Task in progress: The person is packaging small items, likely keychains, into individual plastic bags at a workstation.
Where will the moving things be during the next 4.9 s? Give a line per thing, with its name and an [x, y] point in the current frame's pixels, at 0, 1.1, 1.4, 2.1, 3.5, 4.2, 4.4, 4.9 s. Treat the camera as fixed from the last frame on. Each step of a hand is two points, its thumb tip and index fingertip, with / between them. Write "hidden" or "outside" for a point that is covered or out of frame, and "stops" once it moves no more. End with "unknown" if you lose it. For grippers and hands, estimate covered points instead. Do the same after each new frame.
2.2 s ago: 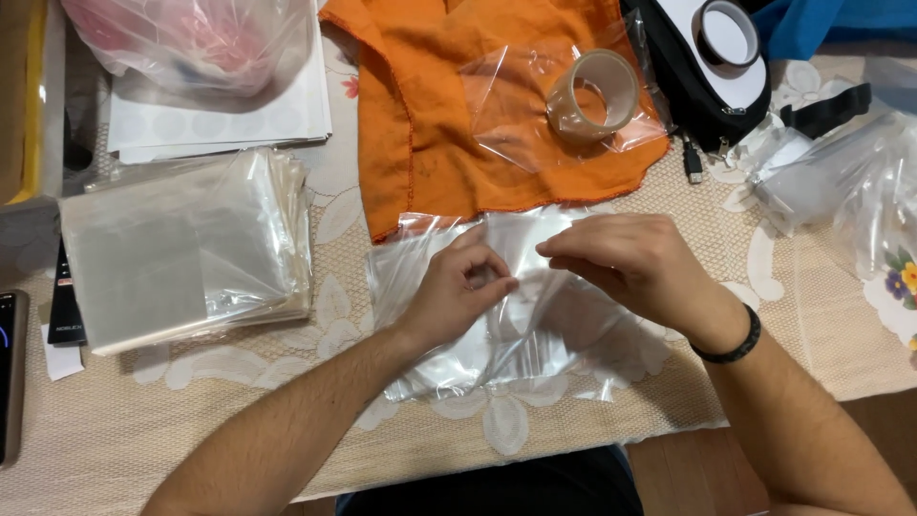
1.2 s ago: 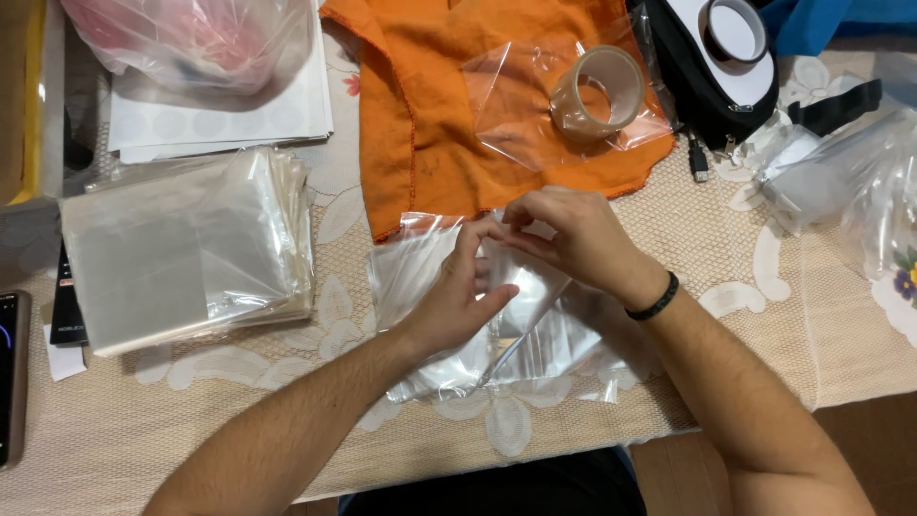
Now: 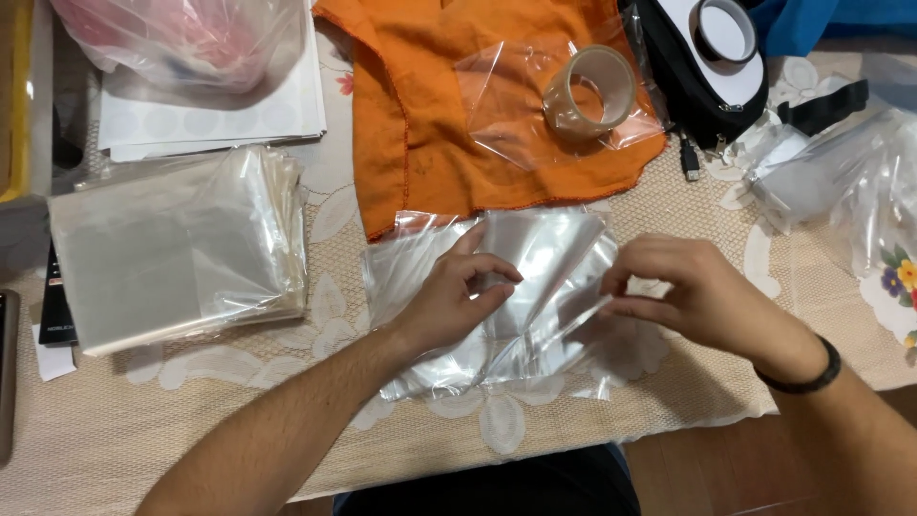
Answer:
left hand: [510, 290]/[519, 286] [512, 293]/[497, 206] [512, 294]/[505, 211] [502, 294]/[498, 226] [504, 281]/[515, 251] [510, 290]/[512, 222] [506, 292]/[516, 225] [516, 294]/[523, 287]
right hand: [602, 317]/[614, 300] [633, 374]/[608, 354] [627, 374]/[630, 359] [515, 252]/[515, 239] [532, 246]/[527, 235] [594, 374]/[584, 337] [633, 362]/[610, 344] [596, 288]/[597, 287]

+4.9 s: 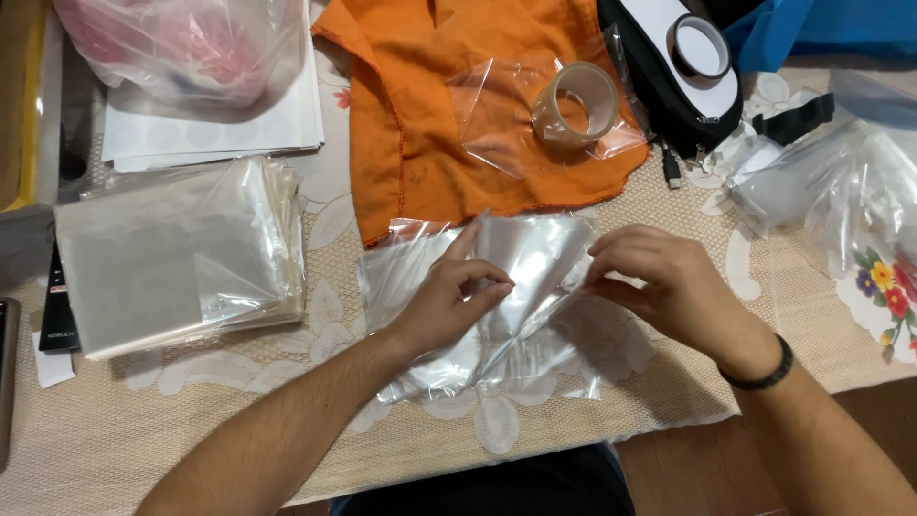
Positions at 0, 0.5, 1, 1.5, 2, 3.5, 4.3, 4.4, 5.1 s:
left hand: [508, 294]/[514, 288] [504, 302]/[505, 292] [502, 288]/[492, 249] [496, 293]/[510, 223] [518, 297]/[514, 281] [505, 296]/[521, 264] [500, 293]/[512, 264] [501, 295]/[512, 270] [507, 289]/[510, 284]
right hand: [584, 287]/[584, 285] [550, 305]/[545, 281] [621, 364]/[601, 344] [607, 307]/[609, 302] [537, 247]/[547, 259] [602, 374]/[595, 320] [589, 318]/[574, 311] [566, 299]/[558, 295] [556, 383]/[560, 340]

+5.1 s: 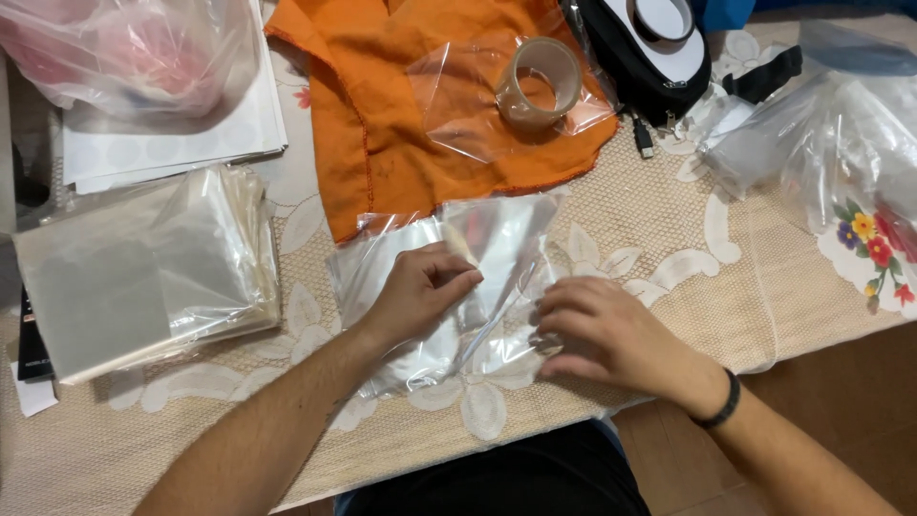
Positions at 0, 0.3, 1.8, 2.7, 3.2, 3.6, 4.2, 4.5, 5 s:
stack of large clear plastic bags: [490, 284] [490, 285] [511, 280] [512, 279] [509, 282] stops
left hand: [480, 278]/[483, 273] [483, 281]/[481, 277] [533, 371]/[524, 273] [497, 351]/[488, 279] [495, 363]/[492, 277] [531, 302]/[518, 251] [398, 340]/[404, 278] [422, 350]/[410, 308] [404, 362]/[405, 310]
right hand: [534, 368]/[536, 325] [550, 350]/[549, 340] [546, 283]/[548, 265] [579, 261]/[594, 201] [499, 291]/[498, 266] [484, 286]/[496, 282] [459, 296]/[491, 237] [438, 307]/[436, 237] [440, 333]/[434, 262]

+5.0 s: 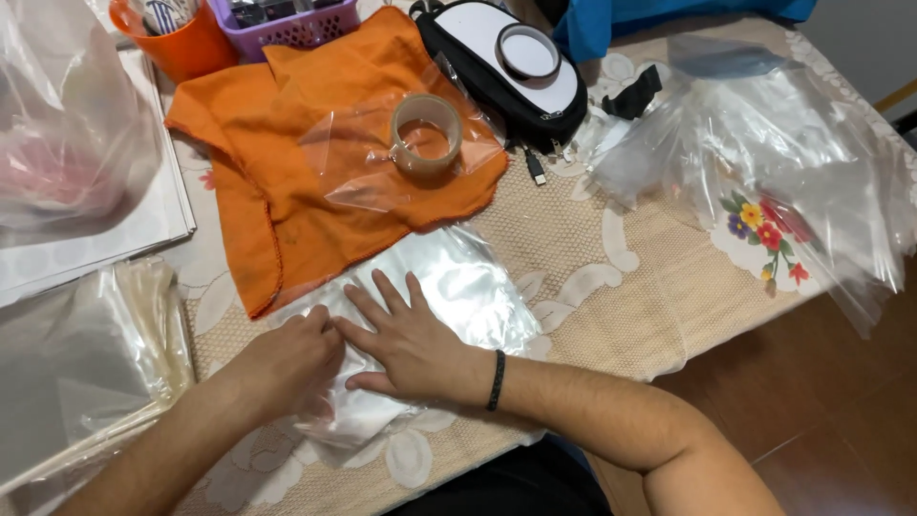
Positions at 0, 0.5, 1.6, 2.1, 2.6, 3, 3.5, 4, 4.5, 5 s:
packet of small clear bags: [79, 376] [79, 376] [79, 376] [79, 376] [79, 376] [79, 376] [97, 373] [67, 368] [403, 287] [405, 325]
left hand: [327, 418]/[324, 366] [321, 412]/[329, 375] [452, 269]/[417, 283] [404, 342]/[389, 283] [412, 354]/[408, 283] [425, 357]/[424, 295] [385, 368]/[390, 326] [407, 366]/[402, 329] [389, 330]/[379, 308] [296, 292]/[298, 273]
right hand: [346, 387]/[335, 318] [332, 399]/[341, 314] [322, 415]/[345, 345] [336, 397]/[316, 317] [444, 324]/[441, 228] [569, 249]/[588, 209] [89, 362]/[82, 290] [53, 327]/[47, 296] [419, 234]/[417, 229] [424, 275]/[431, 247]

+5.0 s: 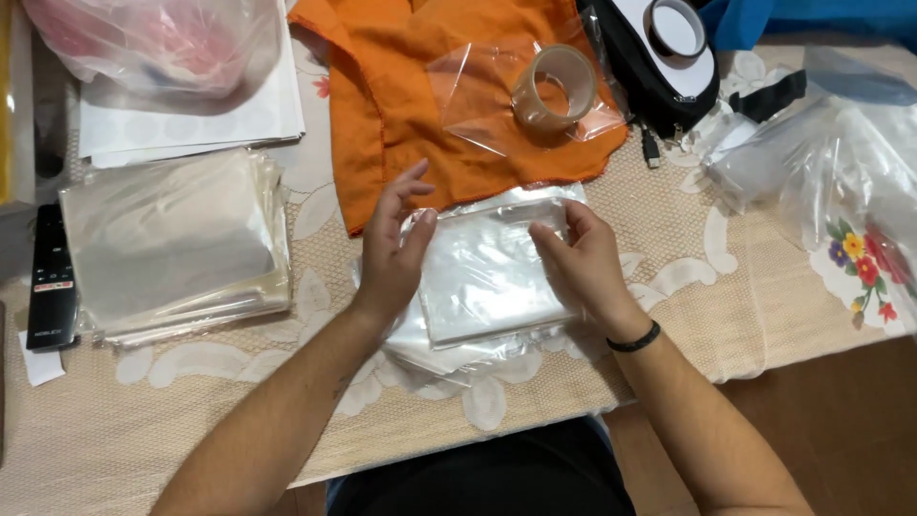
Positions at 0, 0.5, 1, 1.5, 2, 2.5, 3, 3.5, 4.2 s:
packet of small clear bags: [494, 275] [514, 273] stops
single large clear plastic bag: hidden outside [907, 154] [865, 126] outside [665, 170] [553, 265] [560, 262] [574, 241]
left hand: [433, 213]/[434, 195] [660, 198]/[662, 181] [858, 157]/[852, 130] [843, 182]/[849, 142] outside [656, 235]/[641, 152] [514, 288]/[536, 265] [428, 287]/[434, 269] [587, 311]/[572, 230]
right hand: [534, 228]/[543, 203] [824, 210]/[866, 185] outside [890, 84]/outside outside [645, 236]/[641, 211] [636, 269]/[630, 257] [706, 232]/[695, 220] [572, 307]/[613, 318]

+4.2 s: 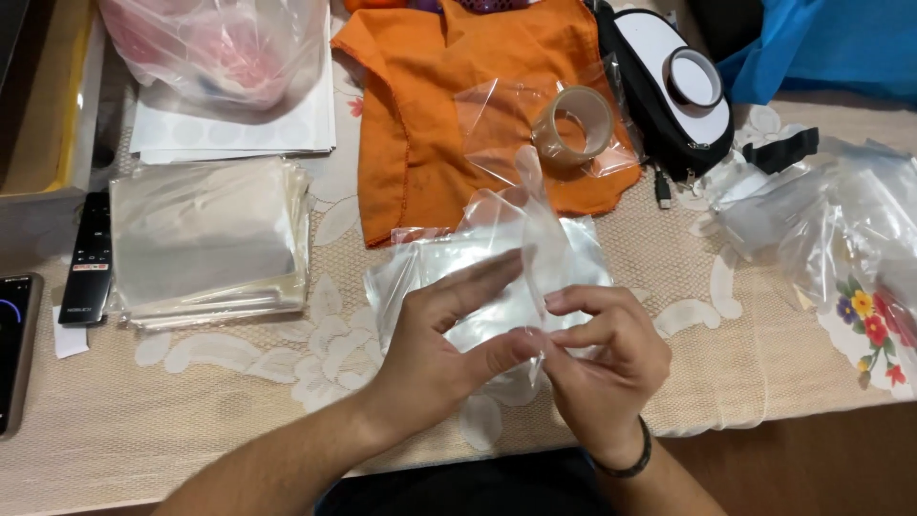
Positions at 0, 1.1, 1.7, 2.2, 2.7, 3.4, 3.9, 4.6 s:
single large clear plastic bag: [516, 265] [554, 152] [560, 188] [569, 155] [510, 117] [486, 145] [497, 181] [497, 298]
left hand: [530, 334]/[528, 256] [480, 33]/outside [601, 29]/[614, 19] outside outside outside/[367, 29] [404, 62]/[412, 76] [398, 268]/[362, 218]
right hand: [524, 330]/[563, 344] [557, 337]/[542, 324] [616, 449]/[604, 352] [660, 242]/[640, 217] [565, 272]/[566, 235] [544, 301]/[553, 268] [655, 332]/[669, 297] [556, 299]/[615, 241]

